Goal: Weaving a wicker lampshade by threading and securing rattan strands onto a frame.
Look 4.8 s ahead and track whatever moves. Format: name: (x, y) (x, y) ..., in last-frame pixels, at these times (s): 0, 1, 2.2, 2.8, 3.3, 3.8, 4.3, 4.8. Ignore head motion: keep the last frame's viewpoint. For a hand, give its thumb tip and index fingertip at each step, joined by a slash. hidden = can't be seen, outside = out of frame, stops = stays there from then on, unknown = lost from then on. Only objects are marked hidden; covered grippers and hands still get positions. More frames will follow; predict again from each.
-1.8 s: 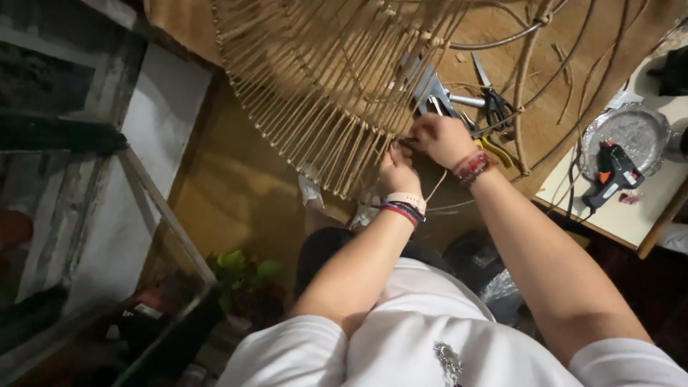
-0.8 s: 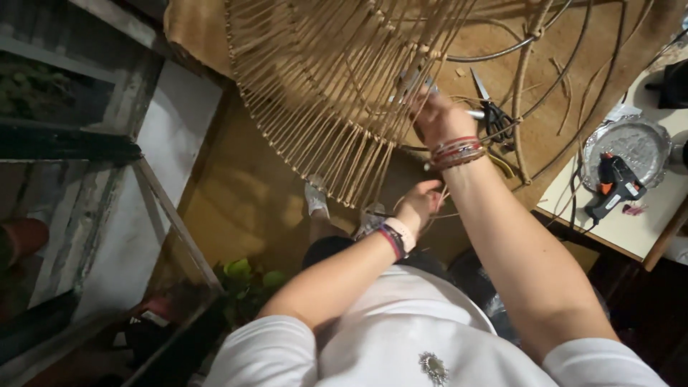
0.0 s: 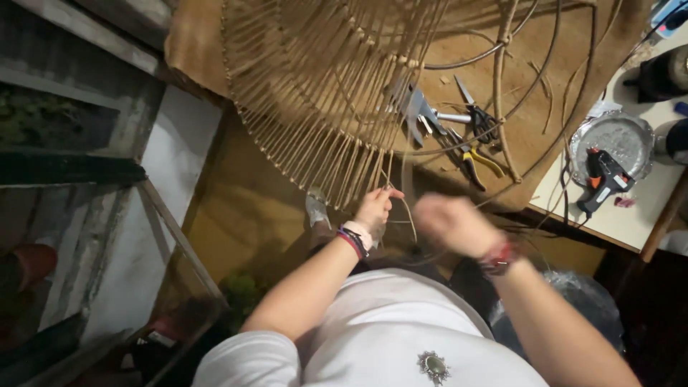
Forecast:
long tan rattan strand: (412, 220) (437, 234) (426, 189) (435, 203) (438, 203) (445, 154) (445, 251) (403, 185)
left hand: (388, 186)/(401, 195) (399, 216)/(380, 211) (399, 203)/(380, 220) (392, 215)/(379, 217) (395, 210)/(387, 215) (402, 222)/(405, 216) (389, 211)/(379, 213) (373, 221)/(380, 221)
right hand: (424, 210)/(424, 223) (450, 188)/(432, 188) (424, 225)/(408, 217) (459, 158)/(444, 138) (449, 178)/(427, 177) (452, 178)/(430, 177) (465, 170)/(448, 159) (395, 219)/(387, 200)

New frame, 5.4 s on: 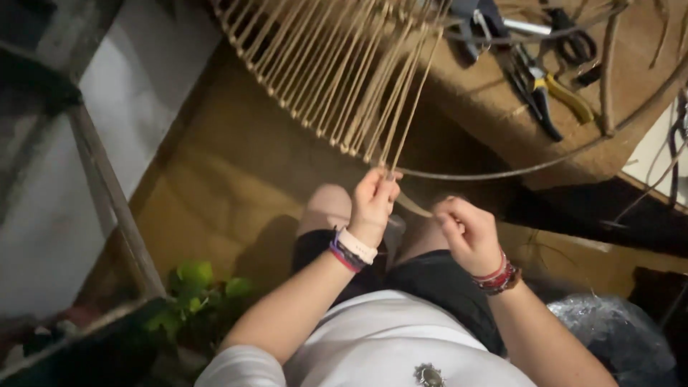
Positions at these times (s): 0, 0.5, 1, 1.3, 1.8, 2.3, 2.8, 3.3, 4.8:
long tan rattan strand: (417, 210) (318, 271) (394, 142) (400, 178) (452, 164) (432, 194) (404, 219) (395, 244) (388, 277)
left hand: (390, 175)/(399, 178) (394, 176)/(400, 178) (396, 119)/(398, 111) (380, 184)/(374, 174) (388, 196)/(401, 204) (399, 224)/(384, 220) (398, 227)/(391, 231) (402, 225)/(408, 231) (397, 228)/(384, 244)
right hand: (436, 211)/(430, 214) (404, 230)/(400, 223) (398, 148)/(397, 157) (435, 174)/(421, 181) (477, 270)/(455, 275) (446, 245)/(427, 228) (438, 267)/(422, 256) (422, 258)/(421, 260) (420, 264)/(412, 235)

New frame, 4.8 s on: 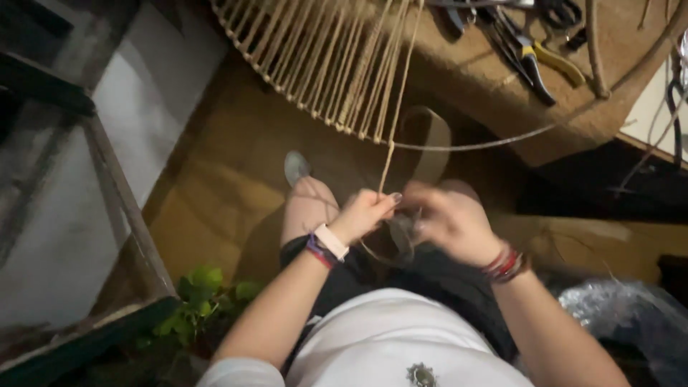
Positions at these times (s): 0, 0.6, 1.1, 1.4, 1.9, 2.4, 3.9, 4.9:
long tan rattan strand: (387, 242) (404, 170) (395, 201) (448, 195) (417, 220) (419, 149) (489, 61) (492, 94)
left hand: (394, 196)/(383, 213) (392, 206)/(376, 210) (391, 200)/(385, 198) (391, 203)/(374, 212) (378, 186)/(371, 174) (394, 95)/(395, 115) (399, 113)/(403, 123) (416, 137)/(390, 122)
right hand: (416, 223)/(407, 196) (440, 212)/(416, 192) (433, 202)/(410, 197) (417, 204)/(403, 184) (435, 184)/(417, 178) (403, 122)/(404, 130) outside outside

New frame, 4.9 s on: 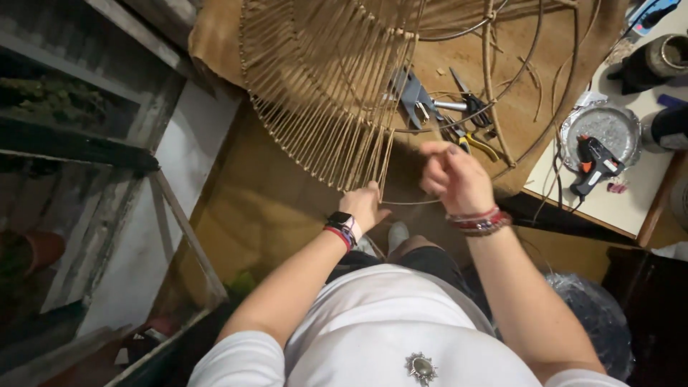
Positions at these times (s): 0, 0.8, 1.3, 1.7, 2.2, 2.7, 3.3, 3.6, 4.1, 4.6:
long tan rattan strand: (425, 204) (410, 197) (418, 197) (412, 201) (434, 144) (406, 229) (404, 129) (388, 138) (406, 137) (432, 13)
left hand: (392, 212)/(377, 202) (393, 204)/(385, 203) (385, 205)/(370, 202) (389, 209)/(376, 203) (379, 210)/(373, 198) (383, 216)/(375, 198) (389, 134)/(397, 121) (374, 194)/(379, 164) (419, 157)/(416, 158) (430, 23)/(424, 13)
right hand: (438, 161)/(417, 158) (417, 204)/(400, 194) (423, 176)/(405, 163) (428, 172)/(406, 169) (434, 164)/(415, 159) (442, 159)/(416, 152) (414, 145)/(411, 129) (399, 134)/(399, 135) (389, 124)/(391, 129) outside/(432, 16)

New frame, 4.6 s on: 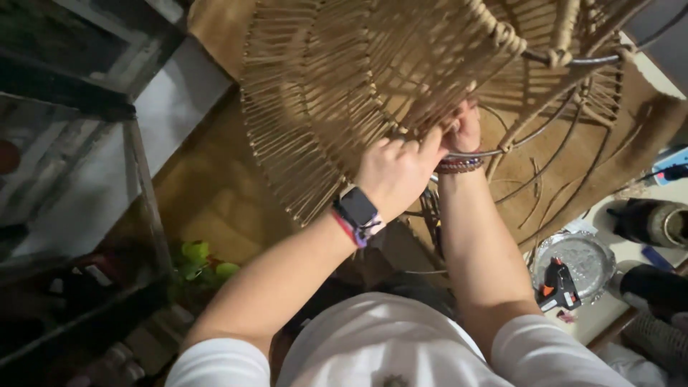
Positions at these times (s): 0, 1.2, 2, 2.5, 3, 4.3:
long tan rattan strand: (449, 127) (371, 332) (365, 289) (373, 315) (373, 261) (354, 294)
left hand: (438, 151)/(435, 136) (367, 260)/(374, 254) (359, 291)/(350, 271) (353, 289)/(349, 266) (354, 279)/(362, 272) (351, 272)/(361, 273)
right hand: (456, 96)/(452, 118) (398, 270)/(394, 274) (387, 305)/(373, 277) (394, 310)/(383, 280) (374, 316)/(370, 321) (364, 307)/(369, 308)

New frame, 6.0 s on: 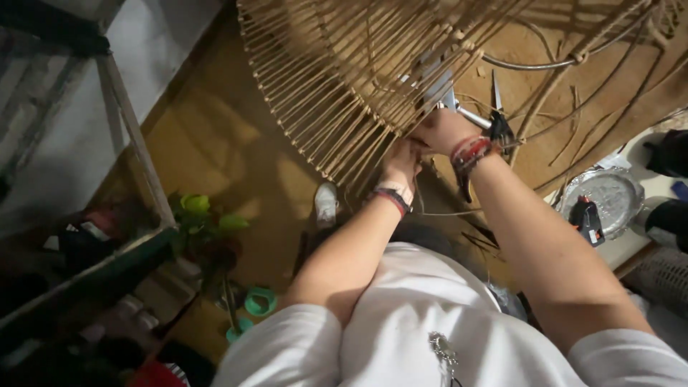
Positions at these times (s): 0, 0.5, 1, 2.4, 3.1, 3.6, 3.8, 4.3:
long tan rattan strand: (417, 183) (443, 187) (497, 217) (369, 259) (366, 269) (372, 265) (374, 254) (416, 215)
left hand: (407, 141)/(412, 144) (402, 187)/(411, 175) (386, 189)/(395, 197) (381, 217)/(378, 237) (375, 233)/(362, 222) (372, 228)/(368, 232) (384, 225)/(371, 239) (384, 225)/(374, 237)
right hand: (411, 131)/(416, 133) (470, 124)/(461, 132) (477, 291)/(458, 282) (380, 277)/(381, 271) (446, 244)/(430, 234) (424, 254)/(408, 250) (403, 262)/(404, 258) (404, 254)/(396, 241)

